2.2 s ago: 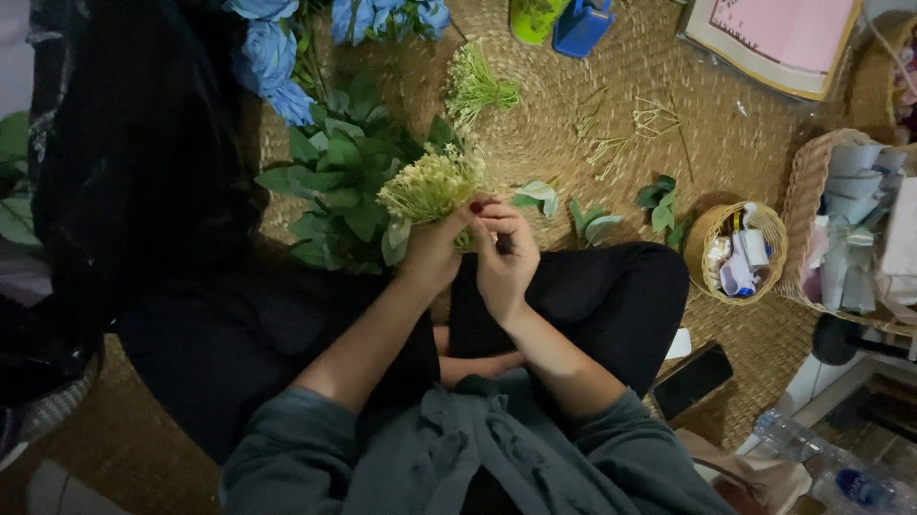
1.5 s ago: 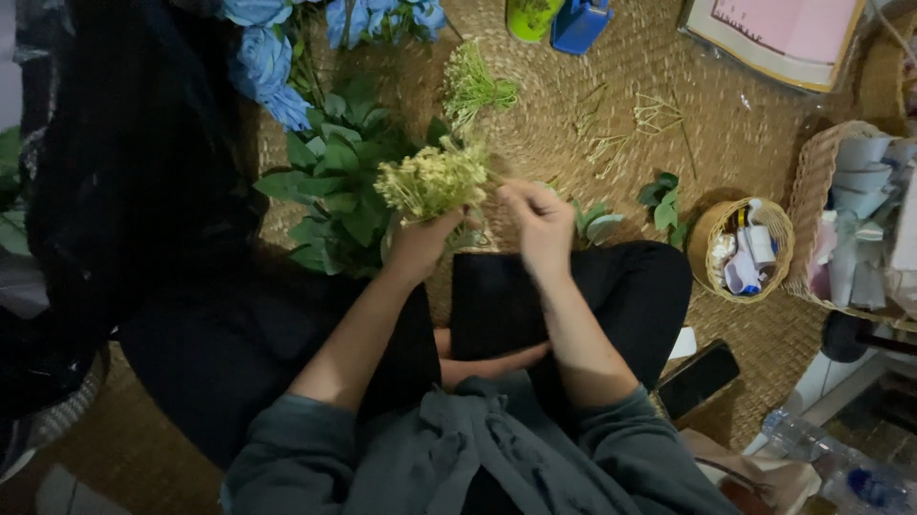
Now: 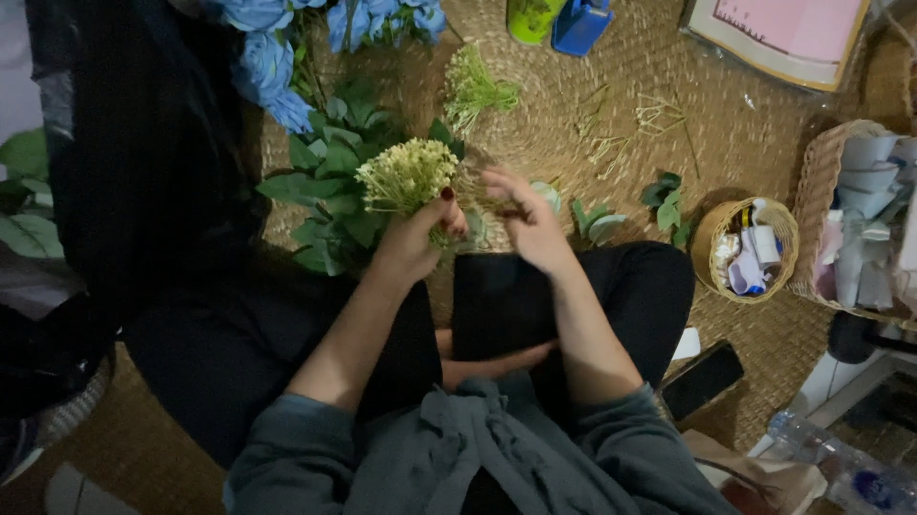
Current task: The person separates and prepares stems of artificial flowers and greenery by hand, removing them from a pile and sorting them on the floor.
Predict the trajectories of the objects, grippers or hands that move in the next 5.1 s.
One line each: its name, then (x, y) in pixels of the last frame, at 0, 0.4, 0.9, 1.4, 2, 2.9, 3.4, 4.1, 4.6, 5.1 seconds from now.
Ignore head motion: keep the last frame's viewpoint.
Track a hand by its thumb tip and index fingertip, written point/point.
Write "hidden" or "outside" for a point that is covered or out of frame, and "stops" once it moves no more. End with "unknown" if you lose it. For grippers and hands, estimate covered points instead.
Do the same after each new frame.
large bunch of cream baby's breath: (410, 179) (395, 171) (390, 176) (419, 184) (382, 174) (418, 192) (314, 148) (386, 170) (419, 191) (368, 167)
small cream flower sprig: hidden (478, 192) (527, 140) (460, 177) hidden hidden hidden hidden hidden hidden
small cream flower sprig: (610, 149) (610, 149) (610, 149) (610, 149) (610, 149) (610, 149) (610, 149) (600, 108) (446, 177) hidden
left hand: (441, 191)/(436, 225) (434, 175)/(432, 217) (433, 183)/(441, 212) (468, 209)/(453, 226) (423, 175)/(443, 191) (459, 208)/(449, 212) (377, 156)/(380, 179) (437, 173)/(452, 182) (458, 205)/(448, 200) (424, 181)/(418, 187)
right hand: (517, 222)/(489, 167) (510, 217)/(510, 189) (530, 191)/(537, 179) (454, 222)/(452, 223) (491, 221)/(494, 209) (460, 215)/(453, 215) (621, 162)/(623, 122) (574, 149)/(575, 148) (473, 208)/(463, 185) (501, 197)/(504, 165)

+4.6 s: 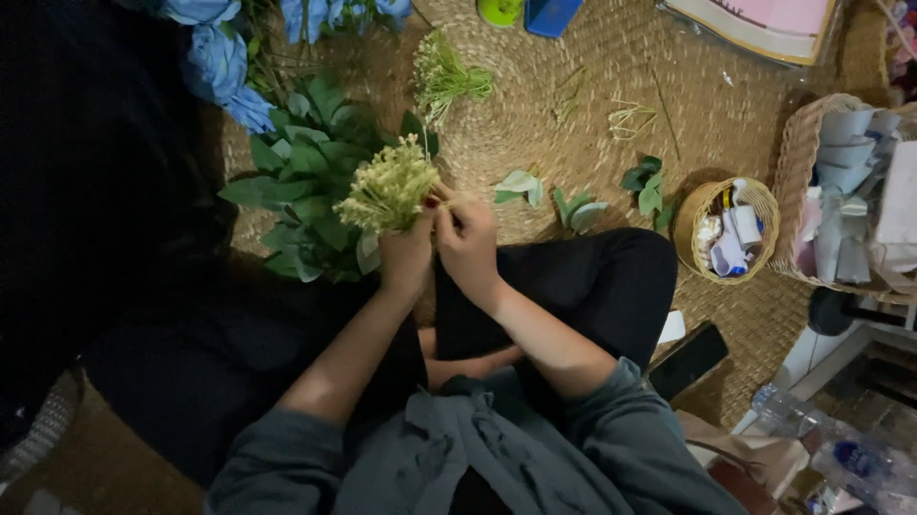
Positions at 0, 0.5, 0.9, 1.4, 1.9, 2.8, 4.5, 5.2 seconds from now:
large bunch of cream baby's breath: (388, 190) (333, 167) (345, 164) (342, 168) (342, 162) (351, 167) (162, 140) (70, 166)
small cream flower sprig: (630, 122) (630, 122) (630, 122) (630, 122) (630, 122) (630, 122) (630, 122) (589, 118)
pale green leaf sprig: (519, 187) (529, 203) (535, 211) (495, 175) hidden hidden hidden hidden
green leaf sprig: (577, 210) (577, 210) (564, 194) (535, 158) hidden hidden hidden hidden
light green leaf sprig: (652, 197) (652, 197) (652, 197) (652, 197) (652, 197) (673, 157) hidden hidden
dark green leaf sprig: (640, 173) (640, 173) (640, 173) (640, 173) (640, 173) (640, 173) (617, 147) hidden
left hand: (431, 203)/(420, 198) (393, 180)/(388, 186) (396, 180)/(388, 185) (389, 182)/(372, 165) (383, 172)/(360, 169) (398, 176)/(392, 181) (224, 161)/(194, 175) (147, 150)/(98, 146)
right hand: (446, 206)/(434, 183) (475, 192)/(477, 158) (563, 206)/(562, 185) (553, 136)/(568, 134) (393, 93)/(407, 14) (703, 141)/(707, 129) (624, 157)/(634, 152) (539, 110)/(574, 78)

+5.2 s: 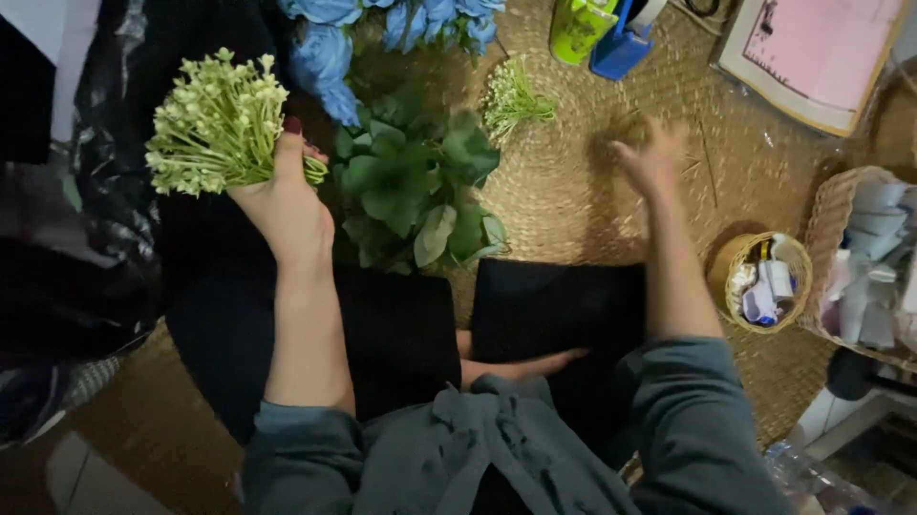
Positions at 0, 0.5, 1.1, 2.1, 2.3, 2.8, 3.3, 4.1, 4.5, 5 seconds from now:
large bunch of cream baby's breath: (222, 126) (225, 118) (303, 131) (518, 204) (523, 208) (470, 188) (432, 168) (467, 180) (427, 182) (446, 180)
small cream flower sprig: (644, 158) (623, 154) (599, 160) (555, 216) (550, 218) hidden hidden hidden hidden hidden
thin green flower sprig: (626, 130) (626, 130) (626, 130) (626, 130) (626, 130) (626, 130) (626, 130) (508, 161) hidden hidden
left hand: (285, 122)/(247, 113) (286, 113)/(266, 114) (373, 148)/(364, 152) (578, 229)/(536, 224) (598, 243)/(547, 227) (498, 226)/(498, 211) (478, 194)/(482, 195) (510, 210)/(501, 210) (473, 198)/(473, 206) (485, 192)/(471, 206)
right hand: (608, 141)/(644, 117) (617, 174)/(623, 171) (599, 191)/(587, 175) (568, 223)/(571, 241) (556, 217)/(564, 237) (549, 222)/(555, 213) (575, 180)/(563, 151) (513, 199)/(503, 186) (530, 209)/(523, 197) (709, 193)/(709, 199)

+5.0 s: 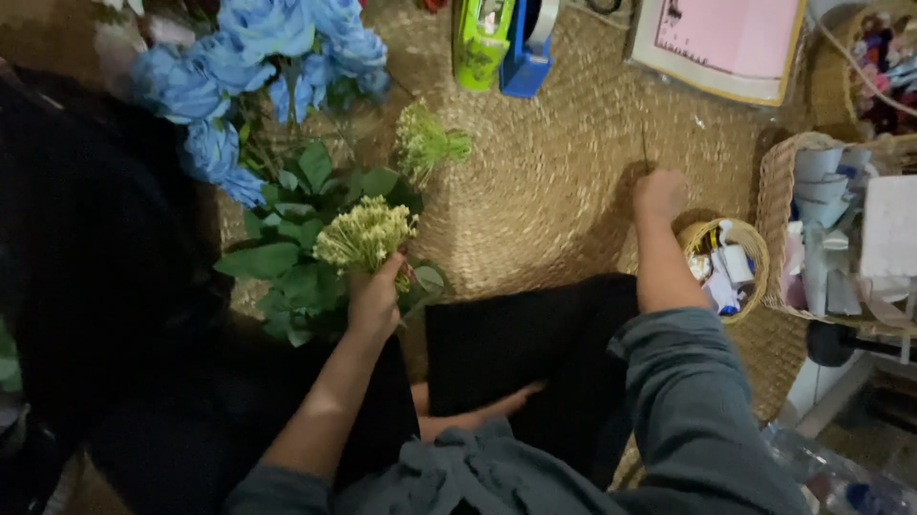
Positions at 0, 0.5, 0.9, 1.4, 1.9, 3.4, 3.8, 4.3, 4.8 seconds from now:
large bunch of cream baby's breath: (365, 236) (392, 221) (360, 233) (297, 240) (308, 243) (343, 228) (385, 247) stops
small bunch of cream baby's breath: (430, 142) (430, 142) (430, 142) (430, 142) (430, 142) (455, 129) (446, 201) (438, 222) (437, 227)
thin bare stem: (645, 147) (440, 188) outside outside outside hidden hidden hidden hidden
left hand: (406, 242)/(399, 254) (433, 244)/(422, 244) (378, 233)/(387, 251) (338, 222)/(345, 226) (373, 242)/(370, 238) (384, 238)/(383, 245) (429, 267)/(417, 262) (419, 261)/(391, 261) (430, 249)/(387, 247)
right hand: (653, 182)/(654, 188) (469, 203)/(465, 192) outside (353, 283)/(352, 249) (343, 297)/(334, 268) (445, 167)/(455, 169) (455, 247)/(458, 248) (433, 270)/(429, 266) (442, 280)/(441, 290)

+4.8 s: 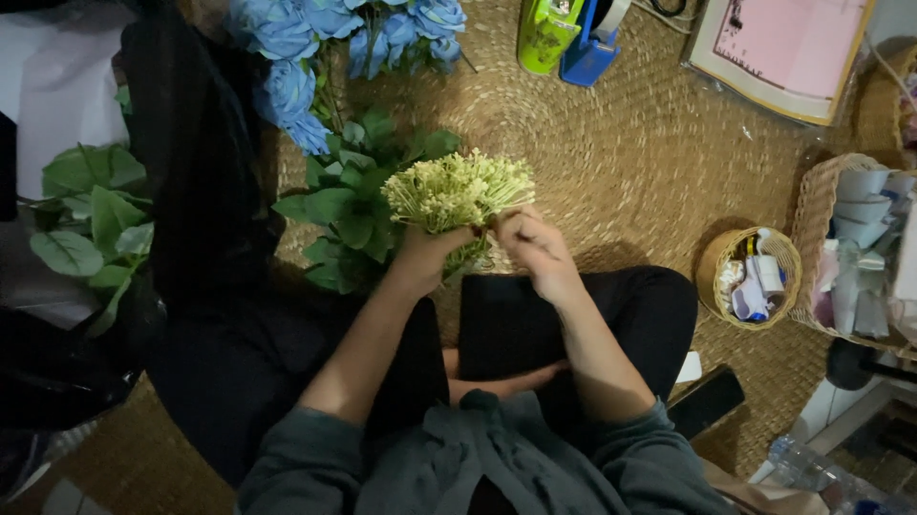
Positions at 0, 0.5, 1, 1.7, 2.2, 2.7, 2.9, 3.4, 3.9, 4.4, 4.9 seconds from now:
large bunch of cream baby's breath: (456, 196) (443, 198) (408, 194) (368, 183) (454, 202) (463, 214) (428, 202) (398, 197) (389, 197) (397, 200) (381, 201)
rubber band: hidden hidden hidden hidden (562, 188) (562, 188) (562, 188) (550, 188) (529, 204) (453, 255) (504, 231)
left hand: (503, 203)/(449, 206) (492, 244)/(487, 217) (446, 206)/(458, 201) (416, 204)/(421, 190) (453, 252)/(460, 216) (476, 235)/(470, 213) (469, 218)/(467, 209) (436, 208)/(437, 211) (429, 201)/(433, 202) (435, 201)/(448, 208) (426, 202)/(437, 207)
right hand: (505, 238)/(503, 249) (475, 260)/(505, 272) (461, 275)/(477, 279) (530, 264)/(561, 290) (508, 250)/(499, 238) (468, 257)/(471, 244) (466, 261)/(467, 212) (545, 199)/(543, 192) (533, 200)/(535, 188) (445, 260)/(450, 257) (507, 239)/(513, 224)

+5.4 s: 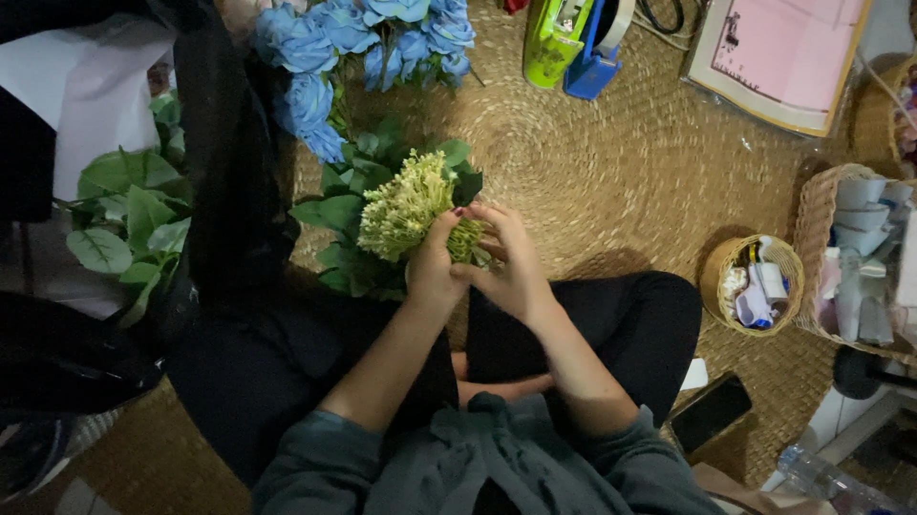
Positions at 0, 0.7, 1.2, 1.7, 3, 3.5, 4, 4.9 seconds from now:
large bunch of cream baby's breath: (413, 207) (438, 212) (450, 210) (455, 209) (501, 274) (509, 276) (485, 249) (502, 244)
rubber band: (474, 240) hidden hidden hidden hidden hidden (559, 307) (522, 248)
left hand: (451, 212)/(457, 217) (474, 218)/(490, 196) (485, 217)/(508, 207) (496, 216)/(503, 236) (502, 304)/(505, 214) (536, 277)/(509, 242) (492, 248)/(481, 226) (499, 256)/(493, 249)
right hand: (449, 268)/(473, 204) (467, 263)/(487, 232) (475, 269)/(496, 226) (475, 257)/(499, 216) (514, 296)/(513, 264) (514, 286)/(504, 229) (624, 358)/(641, 381) (490, 250)/(494, 209)

